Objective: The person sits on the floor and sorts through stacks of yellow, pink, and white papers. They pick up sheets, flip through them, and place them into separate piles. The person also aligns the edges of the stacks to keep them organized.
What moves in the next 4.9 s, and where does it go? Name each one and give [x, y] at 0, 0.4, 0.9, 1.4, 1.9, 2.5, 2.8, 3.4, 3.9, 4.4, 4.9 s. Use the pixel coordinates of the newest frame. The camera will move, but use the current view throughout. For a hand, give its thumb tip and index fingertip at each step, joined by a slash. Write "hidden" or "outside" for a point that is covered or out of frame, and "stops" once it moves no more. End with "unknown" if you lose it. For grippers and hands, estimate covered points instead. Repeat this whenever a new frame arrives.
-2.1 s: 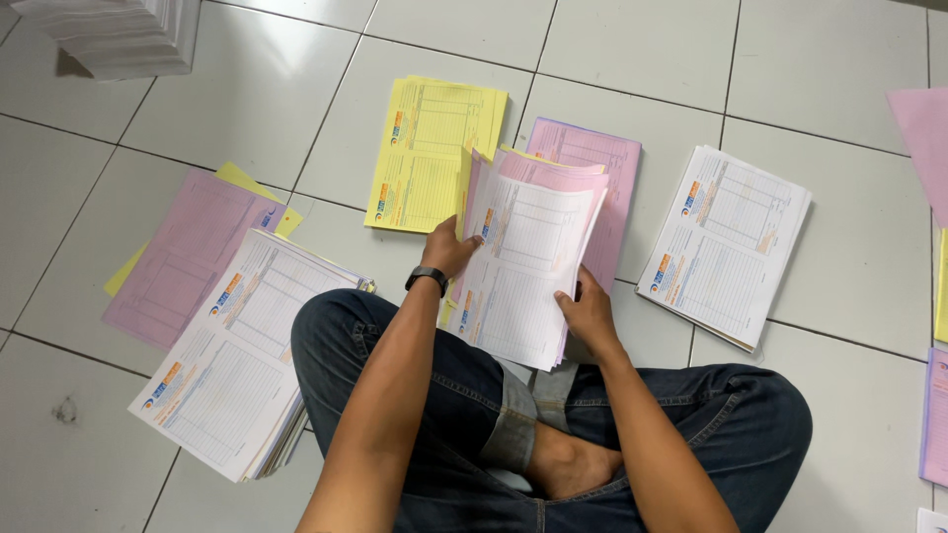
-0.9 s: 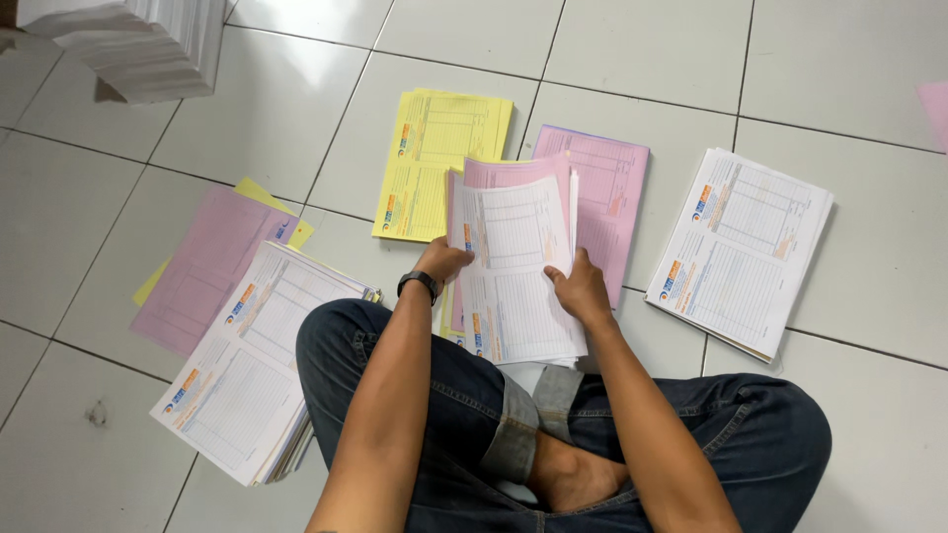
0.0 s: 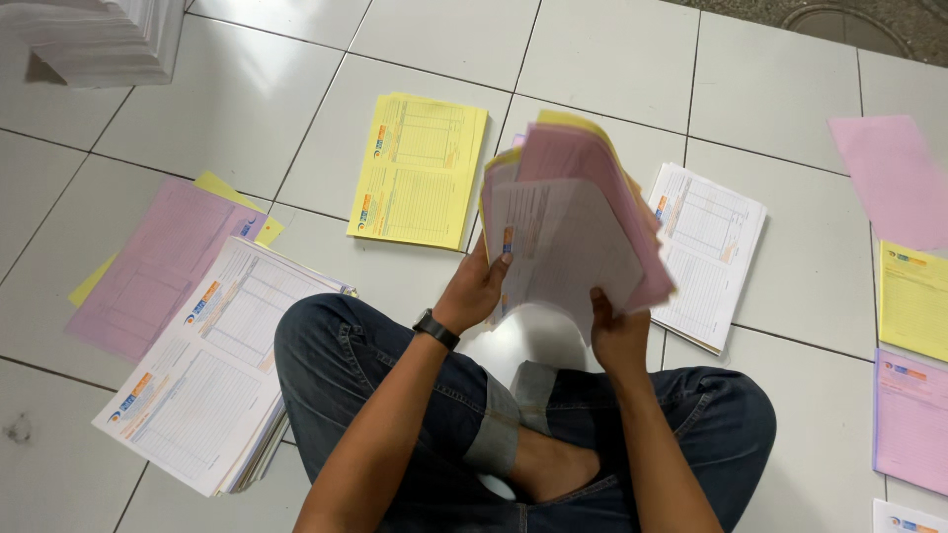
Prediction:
sheaf of mixed white, pink and yellow forms: [570, 225] [570, 264] [574, 270] [557, 263] [550, 256] [569, 247] [583, 223] [564, 279] [561, 261] [561, 278] [555, 277]
left hand: [509, 256]/[511, 216] [520, 275]/[511, 242] [504, 262]/[472, 221] [508, 271]/[498, 223] [514, 283]/[518, 228] [537, 257]/[537, 212] [530, 251]/[531, 257] [484, 267]/[473, 246] [495, 269]/[496, 244] [468, 285]/[480, 223] [486, 269]/[484, 236]
right hand: [596, 295]/[602, 280] [565, 296]/[592, 275] [583, 300]/[604, 282] [564, 303]/[576, 289] [536, 318]/[545, 298] [573, 273]/[575, 264] [599, 278]/[596, 264] [604, 314]/[626, 295] [585, 304]/[587, 302] [586, 308]/[612, 285] [576, 300]/[599, 281]

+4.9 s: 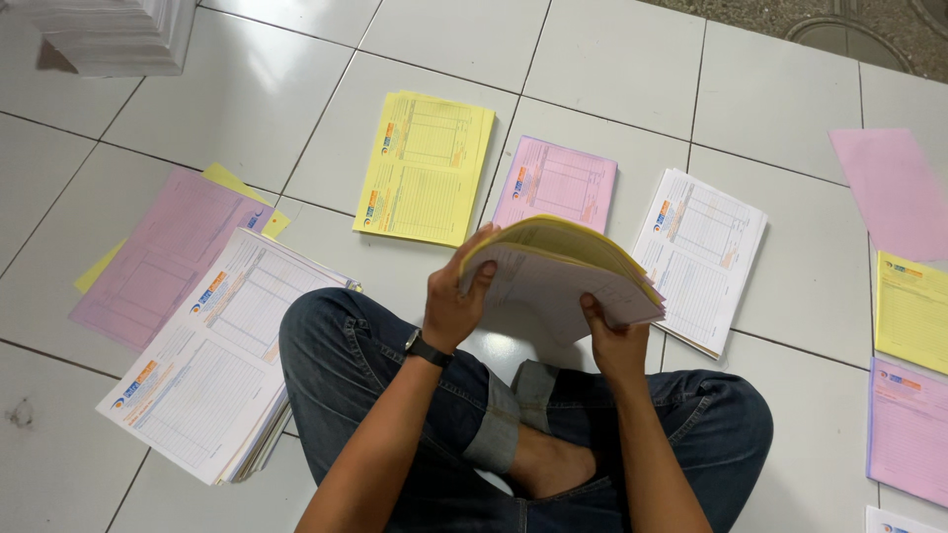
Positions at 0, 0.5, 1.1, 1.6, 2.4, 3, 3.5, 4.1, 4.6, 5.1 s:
sheaf of mixed white, pink and yellow forms: [560, 275] [571, 279] [562, 272] [558, 281] [566, 260] [575, 245] [549, 293] [567, 271] [564, 273] [554, 259]
left hand: [493, 266]/[492, 233] [491, 276]/[488, 222] [497, 281]/[489, 230] [478, 268]/[472, 256] [493, 279]/[440, 218] [514, 268]/[505, 204] [491, 269]/[484, 256] [485, 267]/[487, 262] [481, 272]/[478, 257] [513, 273]/[512, 231]
right hand: [579, 300]/[602, 282] [583, 309]/[591, 294] [569, 304]/[591, 284] [582, 302]/[610, 286] [575, 306]/[579, 308] [574, 289]/[578, 280] [570, 306]/[598, 289] [584, 301]/[598, 294] [582, 301]/[607, 290] [552, 295]/[549, 298]

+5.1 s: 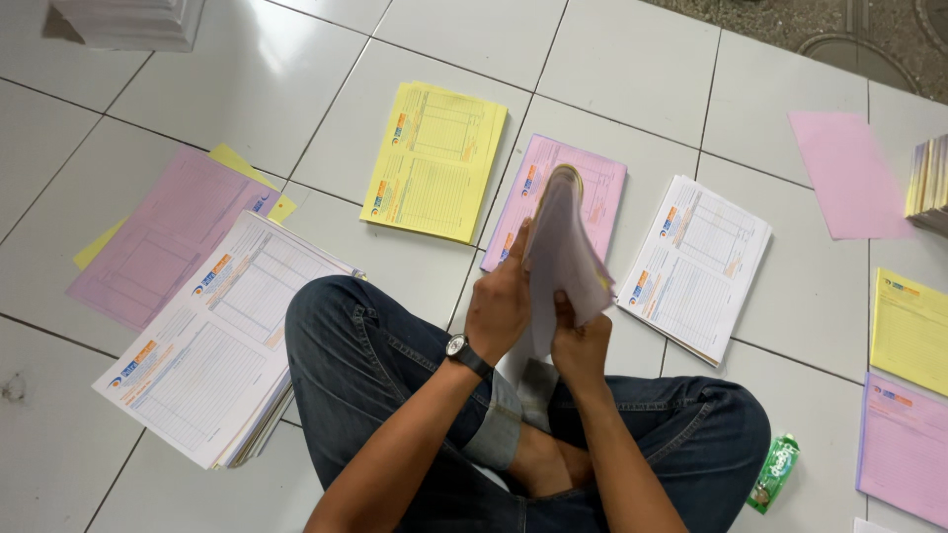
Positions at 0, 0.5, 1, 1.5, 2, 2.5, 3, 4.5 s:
sheaf of mixed white, pink and yellow forms: [564, 255] [576, 276] [569, 283] [570, 284] [560, 287] [543, 285] [548, 265] [570, 285]
left hand: [523, 267]/[525, 225] [526, 267]/[529, 249] [502, 255]/[499, 252] [512, 259]/[508, 250] [506, 260]/[506, 254] [508, 261]/[506, 263] [485, 248]/[480, 248] [502, 293]/[487, 235]
right hand: [559, 292]/[556, 294] [585, 292]/[614, 273] [623, 289]/[735, 269] [629, 284]/[661, 251] [625, 286]/[631, 254] [620, 283]/[605, 239] [589, 277]/[602, 272] [578, 323]/[585, 329]

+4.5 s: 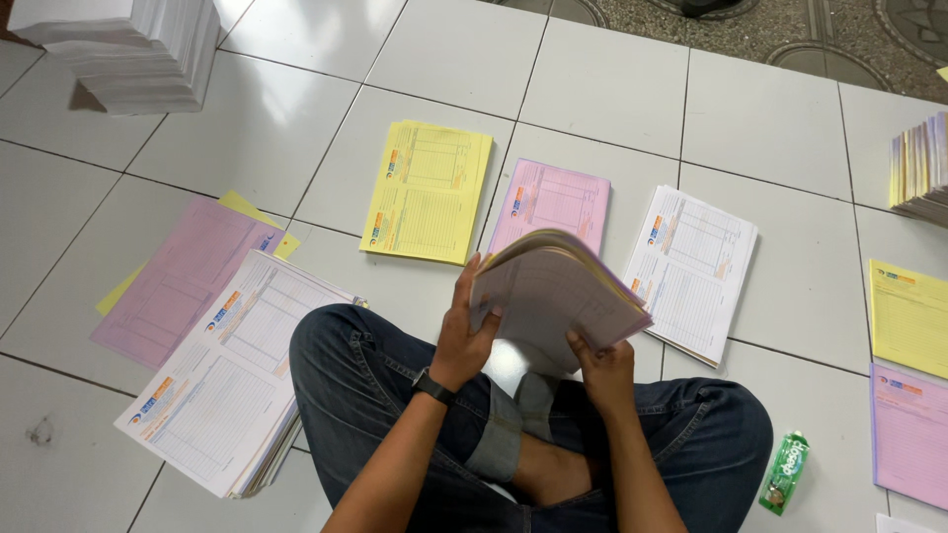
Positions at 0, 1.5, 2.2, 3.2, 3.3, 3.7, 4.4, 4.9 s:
sheaf of mixed white, pink and yellow forms: [557, 296] [553, 307] [569, 297] [535, 289] [555, 284] [589, 266] [547, 300] [537, 299]
left hand: [492, 307]/[474, 253] [495, 301]/[499, 296] [502, 311]/[506, 293] [494, 297]/[492, 295] [489, 292]/[458, 285] [484, 253]/[487, 240] [465, 286]/[468, 282] [471, 291]/[466, 277]
right hand: [570, 333]/[578, 338] [581, 321]/[600, 312] [597, 332]/[592, 334] [563, 269]/[562, 274] [598, 266]/[591, 250] [659, 288]/[668, 277] [615, 340]/[630, 326] [609, 328]/[619, 293]

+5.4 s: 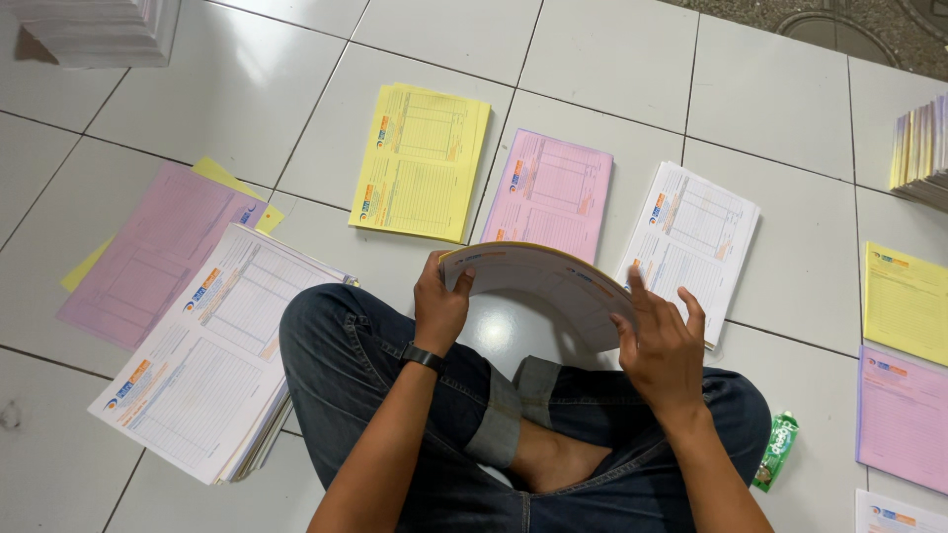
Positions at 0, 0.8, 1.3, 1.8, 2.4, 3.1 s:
sheaf of mixed white, pink and yellow forms: [541, 281] [539, 286] [534, 285] [520, 282] [510, 275] [514, 281]
right hand: [613, 314]/[630, 272] [602, 317]/[611, 270] [589, 303]/[594, 250] [565, 291]/[572, 226] [545, 283]/[544, 219] [560, 298]/[562, 242]

